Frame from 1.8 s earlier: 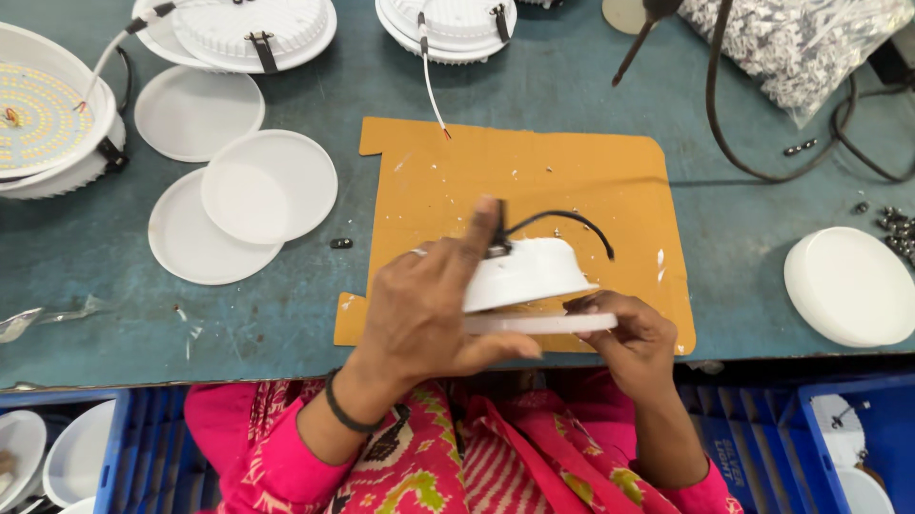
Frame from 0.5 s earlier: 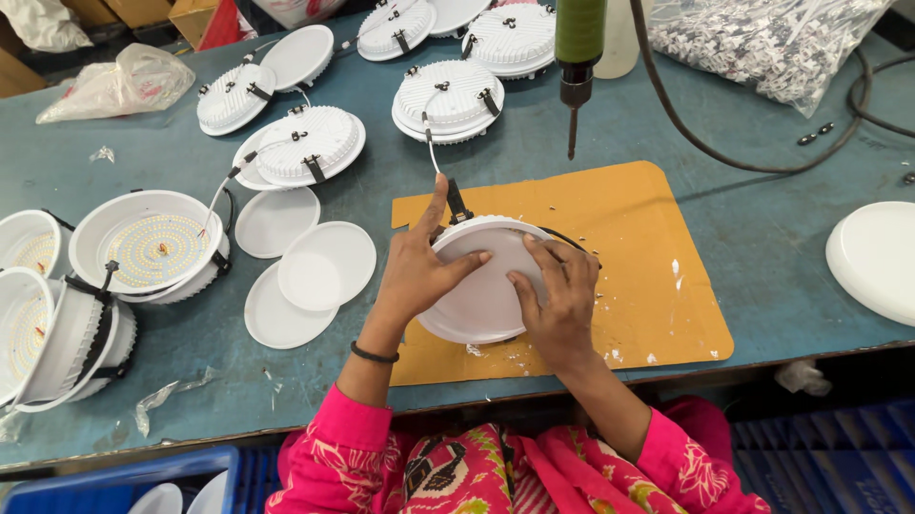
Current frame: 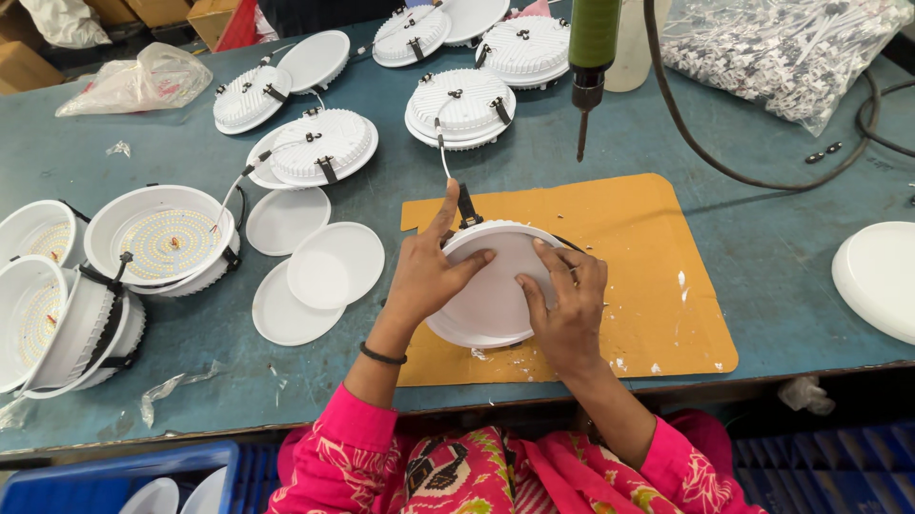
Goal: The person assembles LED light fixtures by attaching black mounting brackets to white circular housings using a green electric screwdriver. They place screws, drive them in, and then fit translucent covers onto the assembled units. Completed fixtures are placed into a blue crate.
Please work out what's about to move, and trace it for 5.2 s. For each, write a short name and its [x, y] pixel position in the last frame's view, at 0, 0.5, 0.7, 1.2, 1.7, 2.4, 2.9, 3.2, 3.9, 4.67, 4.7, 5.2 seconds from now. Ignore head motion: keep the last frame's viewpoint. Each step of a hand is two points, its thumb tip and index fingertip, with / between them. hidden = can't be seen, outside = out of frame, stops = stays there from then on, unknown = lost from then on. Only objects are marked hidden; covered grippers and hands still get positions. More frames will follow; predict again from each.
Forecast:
white round light housing with black clips and cable: [493, 277] [506, 284] [526, 313] [535, 352] [522, 357] [516, 366] [514, 364] [511, 362] [525, 347] [537, 320] [536, 316] [529, 297]
translucent round cover: [489, 290] [507, 303] [528, 342] hidden hidden hidden hidden hidden hidden hidden hidden hidden
small metal screw: hidden hidden hidden [578, 258] [578, 258] [578, 258] [578, 258] [577, 256] [548, 248] [439, 315] [437, 312] [402, 301]
left hand: [491, 257]/[449, 176] [500, 280]/[456, 197] [503, 328]/[477, 247] [511, 364]/[517, 312] [518, 365]/[518, 310] [540, 379]/[527, 308] [519, 394]/[539, 329] [519, 392]/[542, 327] [524, 361]/[541, 299] [550, 330]/[552, 249] [550, 325]/[549, 244] [544, 299]/[525, 219]
right hand: [520, 277]/[536, 240] [525, 294]/[556, 222] [549, 325]/[561, 283] [571, 340]/[577, 304] [549, 359]/[547, 329] [548, 371]/[553, 340] [643, 254]/[644, 251] [613, 265]/[613, 262] [612, 241]/[610, 234] [585, 298]/[569, 300] [586, 295]/[568, 297] [686, 6]/[694, 24]

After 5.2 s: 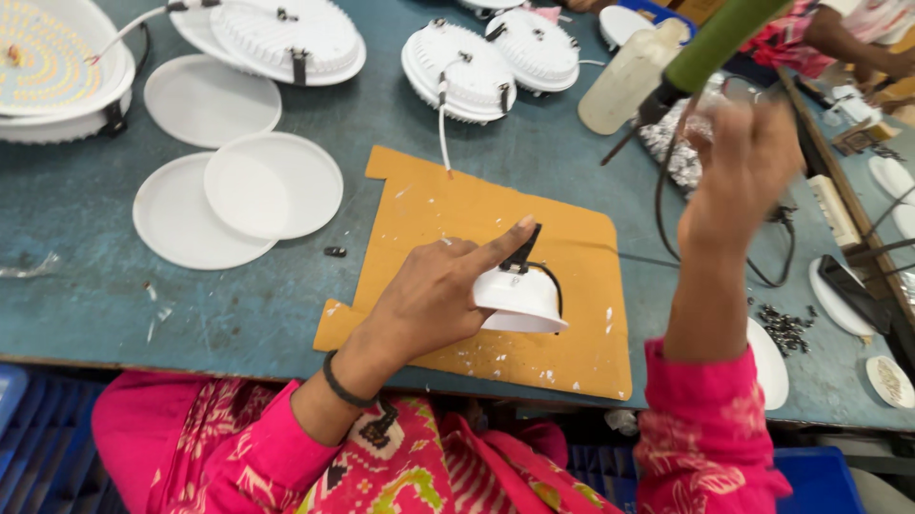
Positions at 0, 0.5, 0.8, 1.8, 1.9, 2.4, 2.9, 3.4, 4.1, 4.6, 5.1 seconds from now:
white round light housing with black clips and cable: [500, 294] [503, 295] [506, 300] [506, 309] [506, 310] [500, 308] [499, 314] [490, 323] [462, 315] [463, 334] [425, 334]
green electric screwdriver: [703, 54] [670, 11] [759, 91] [723, 282] [716, 281] [686, 256] [658, 260] [729, 177] [709, 9] stops
small metal screw: [516, 283] [520, 303] [503, 308] [497, 306] [495, 306] [494, 272] [497, 290] hidden hidden hidden hidden
left hand: [508, 300]/[529, 219] [502, 300]/[529, 223] [506, 302]/[542, 232] [519, 305]/[549, 237] [524, 310]/[549, 239] [494, 317]/[548, 243] [492, 326]/[548, 252] [476, 333]/[495, 256] [489, 364]/[491, 296] [463, 353]/[482, 296] [419, 351]/[414, 270]
right hand: [732, 96]/[724, 112] outside [855, 38]/outside [839, 251]/[858, 284] [858, 240]/[856, 280] [844, 281]/[854, 312] [805, 286]/[860, 305] [818, 138]/[776, 109] [492, 320]/[519, 287] [476, 391]/[506, 318] [439, 261]/[412, 262]

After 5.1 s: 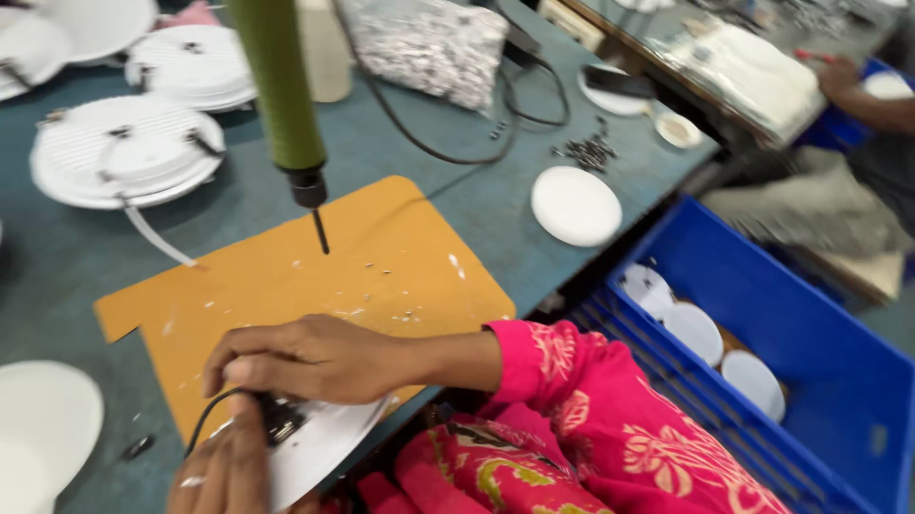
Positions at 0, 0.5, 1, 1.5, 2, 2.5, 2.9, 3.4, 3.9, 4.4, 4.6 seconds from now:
white round light housing with black clips and cable: [300, 435] [312, 429] [318, 438] [321, 434] [321, 418] [311, 418] [322, 408] [332, 390] [305, 396] [281, 406] [276, 410]
small metal screw: hidden hidden hidden hidden hidden [403, 321] [400, 316] [362, 364] hidden hidden hidden
left hand: [310, 452]/[236, 394] [297, 462]/[250, 415] [316, 474]/[282, 407] [321, 470]/[294, 394] [270, 429]/[262, 404] [296, 462]/[252, 389] [289, 453]/[263, 364] [349, 402]/[320, 318] [306, 415]/[299, 325] [281, 418]/[251, 336] [274, 415]/[248, 337]
right hand: [249, 369]/[233, 384] [375, 323]/[368, 312] [404, 287]/[403, 282] [416, 274]/[417, 269] [382, 280]/[378, 269] [417, 321]/[410, 319] [405, 317]/[404, 310] [383, 353]/[368, 352] [348, 380]/[329, 380] [313, 387]/[301, 391] [306, 392]/[298, 389]

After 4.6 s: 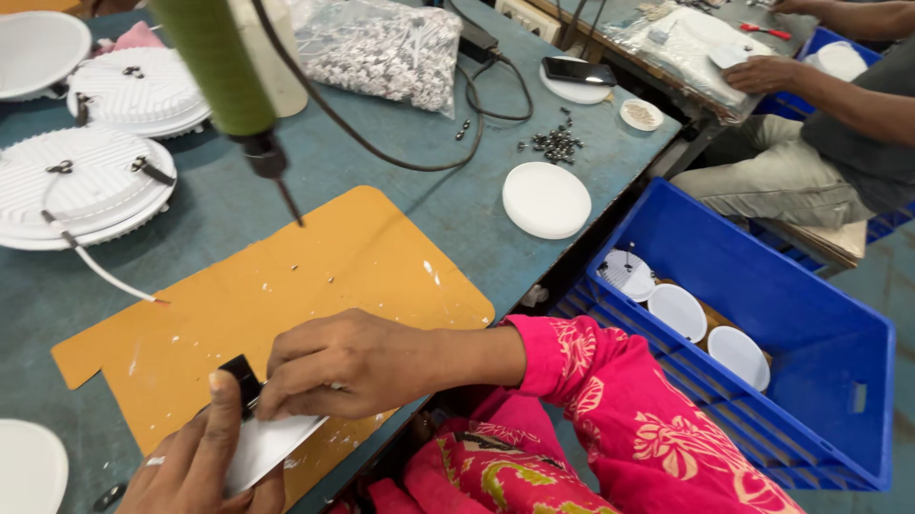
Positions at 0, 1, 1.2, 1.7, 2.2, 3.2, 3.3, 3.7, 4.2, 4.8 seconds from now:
white round light housing with black clips and cable: [257, 440] [301, 393] [300, 397] [296, 396] [303, 403] [311, 399] [306, 387] [297, 370] stops
small metal screw: hidden [318, 374] [318, 370] [315, 384] [332, 408] [333, 362] [324, 356] [307, 331] stops
left hand: [257, 444]/[218, 369] [320, 404]/[271, 325] [319, 403]/[267, 325] [320, 395]/[261, 322] [327, 403]/[270, 334] [329, 398]/[283, 321] [320, 391]/[279, 310] [328, 353]/[262, 286] [327, 354]/[264, 287] [317, 355]/[264, 284]
right hand: [284, 420]/[274, 417] [338, 355]/[325, 343] [336, 358]/[321, 359] [334, 354]/[310, 351] [376, 385]/[326, 398] [354, 348]/[329, 352] [343, 345]/[319, 345] [327, 323]/[301, 321] [326, 328]/[309, 321] [323, 331]/[305, 327]

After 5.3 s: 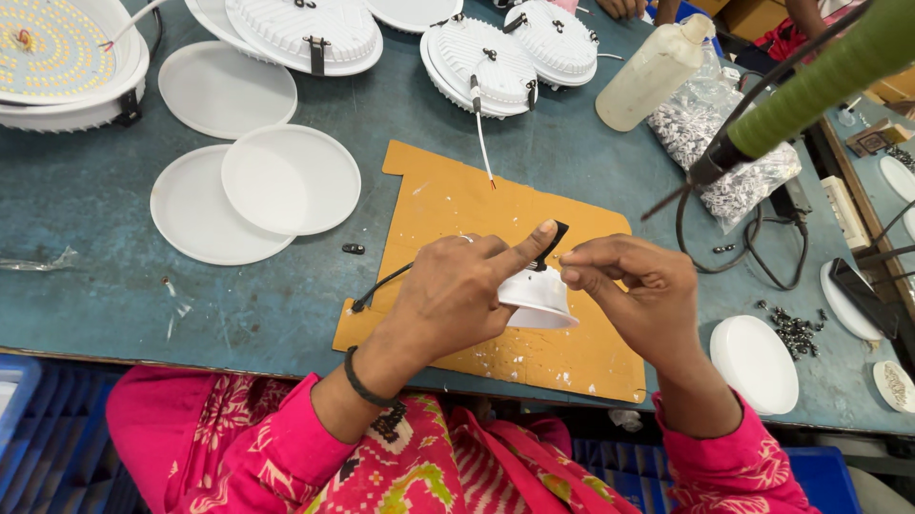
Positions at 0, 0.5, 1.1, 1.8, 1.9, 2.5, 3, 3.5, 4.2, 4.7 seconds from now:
green electric screwdriver: [808, 93] [808, 93] [808, 93] [887, 78] [869, 67] [857, 100] [822, 233] [803, 205] [801, 204] [792, 207]
small metal screw: [560, 266] [554, 269] [547, 273] [531, 271] [531, 272] [535, 273] [539, 280] stops
left hand: [531, 300]/[551, 222] [540, 299]/[564, 219] [549, 297]/[568, 219] [539, 298]/[558, 221] [533, 291]/[557, 222] [538, 296]/[560, 223] [557, 312]/[565, 226] [567, 318]/[566, 226] [556, 312]/[564, 227] [551, 311]/[566, 230]
right hand: [569, 271]/[568, 258] [552, 277]/[547, 269] [563, 275]/[551, 258] [813, 102]/outside [840, 59]/outside outside outside outside/[856, 174] outside/[855, 189] outside/[852, 191]

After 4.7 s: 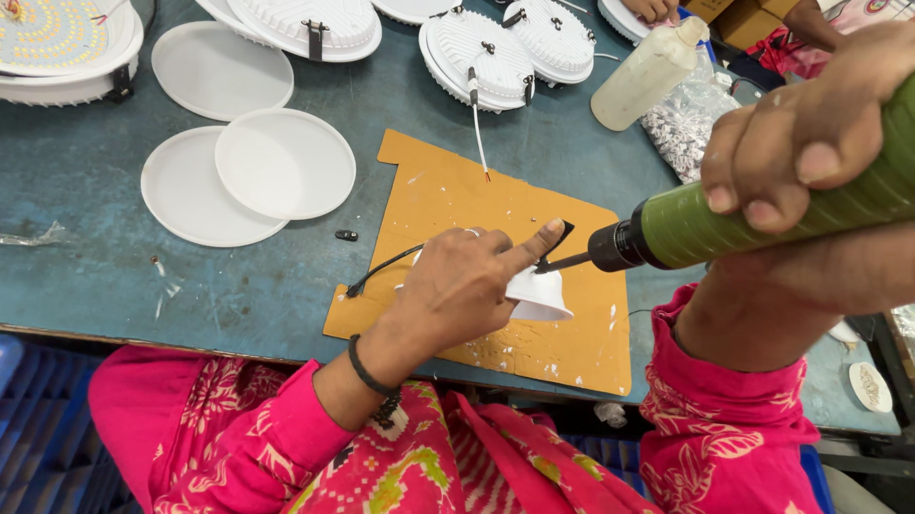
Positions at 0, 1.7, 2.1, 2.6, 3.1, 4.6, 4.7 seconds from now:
white round light housing with black clips and cable: [509, 287] [435, 367] [484, 331] [435, 300] [452, 289] stops
green electric screwdriver: [779, 197] [699, 269] [741, 251] [673, 245] [645, 200] [636, 193] [630, 192]
left hand: [542, 302]/[560, 222] [406, 393]/[424, 367] [454, 346]/[478, 338] [423, 331]/[430, 291] [475, 326]/[466, 290] [477, 307]/[472, 290] [477, 308]/[472, 291]
right hand: [908, 175]/[837, 186] [783, 254]/[733, 229] [841, 245]/[763, 212] [797, 259]/[693, 222] [774, 252]/[639, 181] [787, 227]/[616, 194] [785, 222]/[614, 195]

